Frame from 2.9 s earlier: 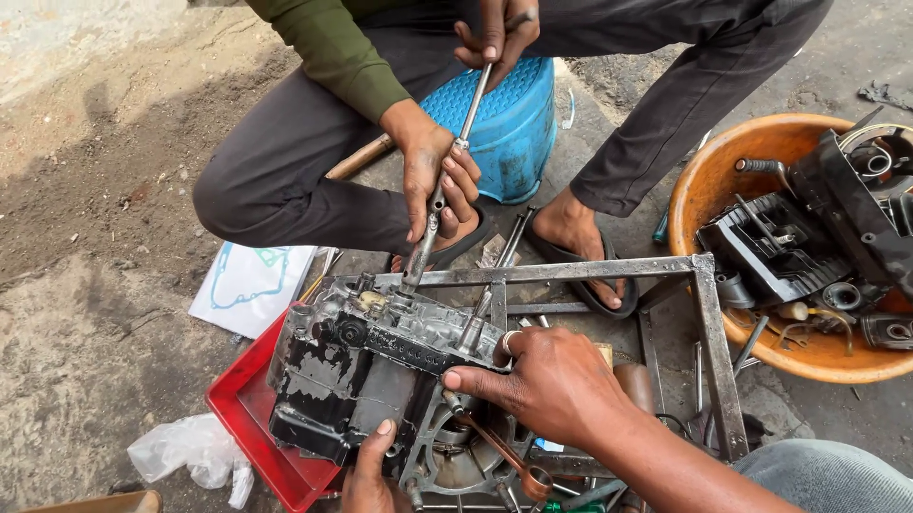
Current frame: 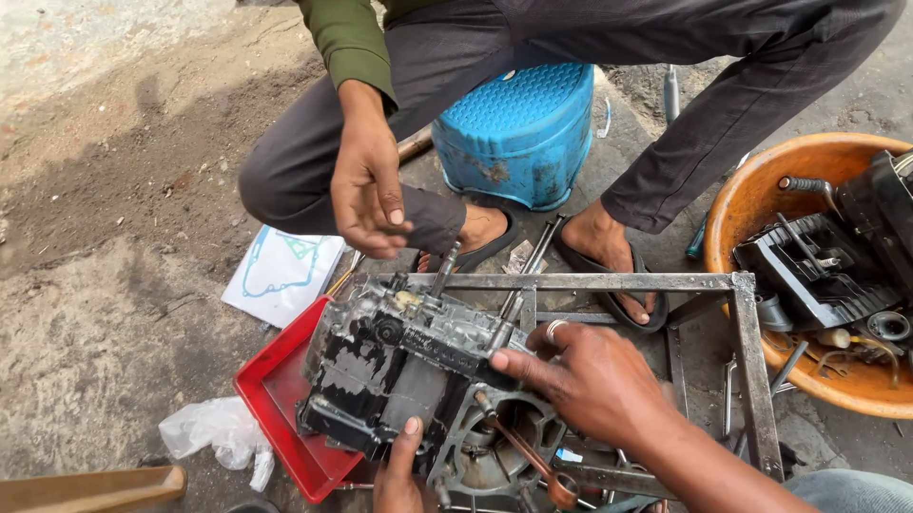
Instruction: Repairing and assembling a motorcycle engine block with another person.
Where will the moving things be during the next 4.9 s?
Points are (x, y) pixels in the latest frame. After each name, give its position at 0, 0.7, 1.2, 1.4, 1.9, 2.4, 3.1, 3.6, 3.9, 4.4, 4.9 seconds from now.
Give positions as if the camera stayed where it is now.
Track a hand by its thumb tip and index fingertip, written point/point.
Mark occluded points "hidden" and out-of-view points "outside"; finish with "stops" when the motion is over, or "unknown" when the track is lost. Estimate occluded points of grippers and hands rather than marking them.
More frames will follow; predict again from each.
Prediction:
black and silver motorcycle engine block: (421, 385) (420, 403) (406, 376) (407, 374) (398, 374) (399, 373) (399, 370) (401, 366) (403, 365) (403, 369) (404, 374)
right hand: (491, 359)/(539, 359) (453, 289)/(450, 290) (381, 261)/(406, 269) (379, 260)/(414, 265) (724, 299)/(742, 273) (857, 410)/(866, 334) (795, 385)/(815, 311) (771, 494)/(775, 476) (846, 484)/(847, 438) outside outside

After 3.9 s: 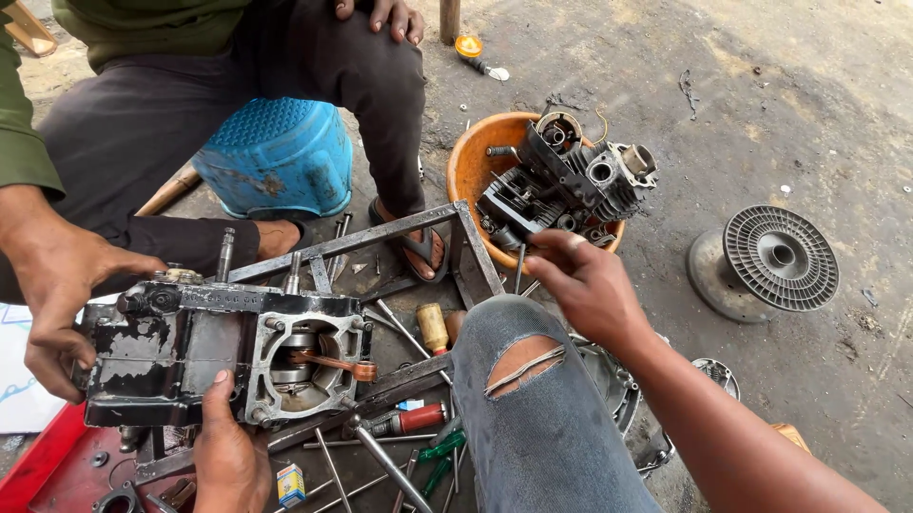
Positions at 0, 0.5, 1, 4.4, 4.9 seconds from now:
left hand: (218, 378)/(242, 367) (220, 380)/(254, 368) (220, 386)/(247, 370) (228, 367)/(224, 360) (233, 364)/(249, 357)
right hand: (527, 268)/(528, 249) (300, 504)/(289, 474) outside unknown

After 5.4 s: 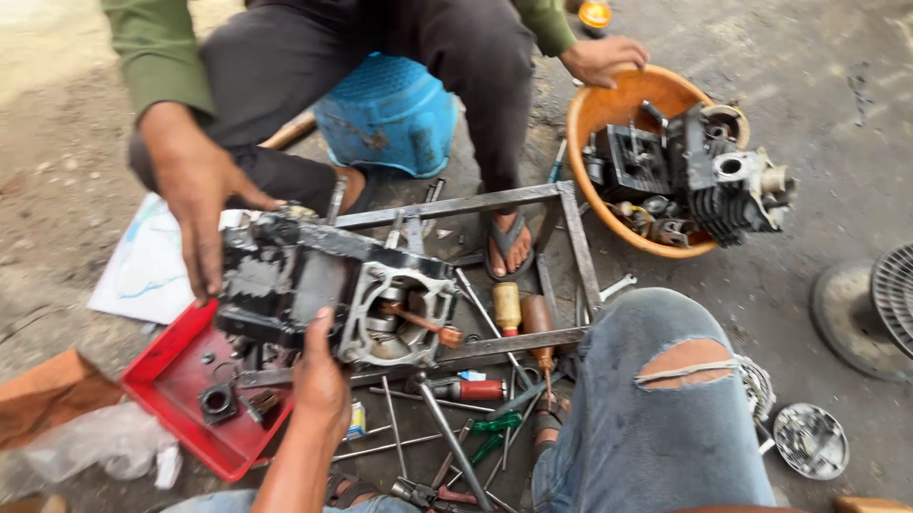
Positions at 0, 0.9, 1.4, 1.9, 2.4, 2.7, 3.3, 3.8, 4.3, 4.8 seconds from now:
black and silver motorcycle engine block: (328, 292) (293, 317) (284, 313) (289, 314) (300, 300) (310, 294) (306, 295) (323, 291) stops
left hand: (319, 312)/(341, 303) (324, 339)/(319, 319) (346, 352)/(315, 330) (364, 374)/(288, 352) (385, 357)/(313, 354) (380, 352)/(306, 317) (359, 381)/(333, 353) (296, 361)/(291, 361) (305, 343)/(284, 345) (301, 356)/(283, 356)

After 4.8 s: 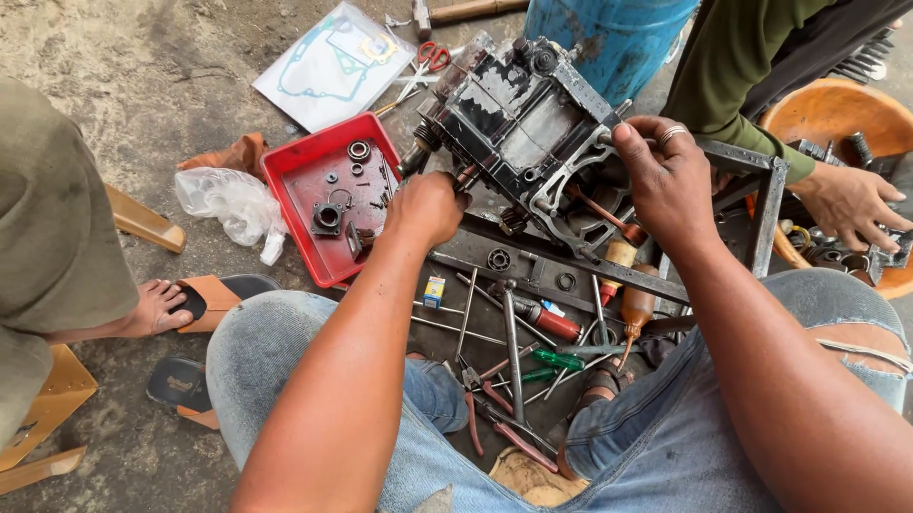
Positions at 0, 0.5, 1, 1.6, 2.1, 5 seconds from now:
grey cloth rag: (435, 504) (435, 504) (435, 504) hidden hidden (571, 413)
left hand: (466, 199)/(447, 195) (467, 193)/(450, 193) (443, 193)/(445, 193) (407, 131)/(384, 120) (403, 96)/(382, 94) (499, 475)/(517, 449)
right hand: (619, 129)/(625, 130) (619, 127)/(626, 130) (617, 128)/(622, 130) (654, 114)/(641, 129) (674, 160)/(662, 182) (603, 391)/(588, 377)

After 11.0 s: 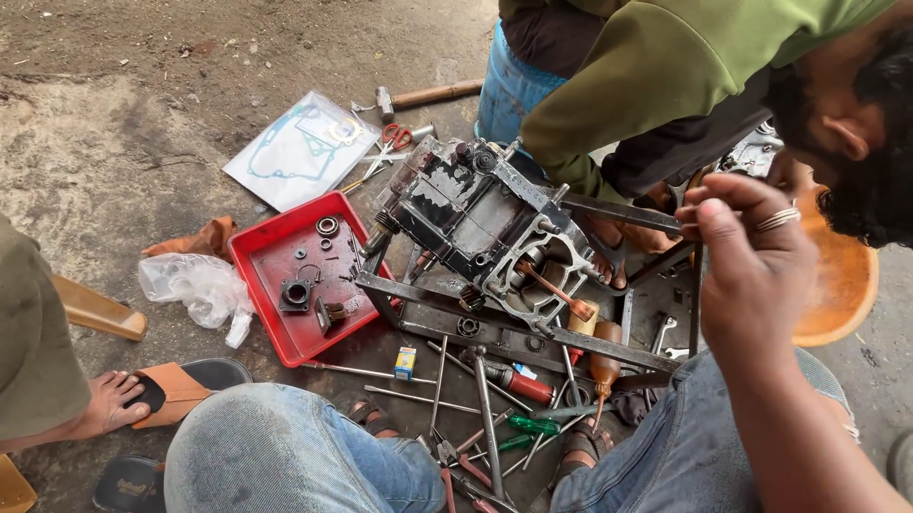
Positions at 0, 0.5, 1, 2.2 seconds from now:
grey cloth rag: hidden (541, 452) (563, 357) (586, 408)
right hand: (709, 210)/(705, 190) (604, 459)/(589, 388) (497, 344)/(513, 290) (606, 336)/(599, 301)

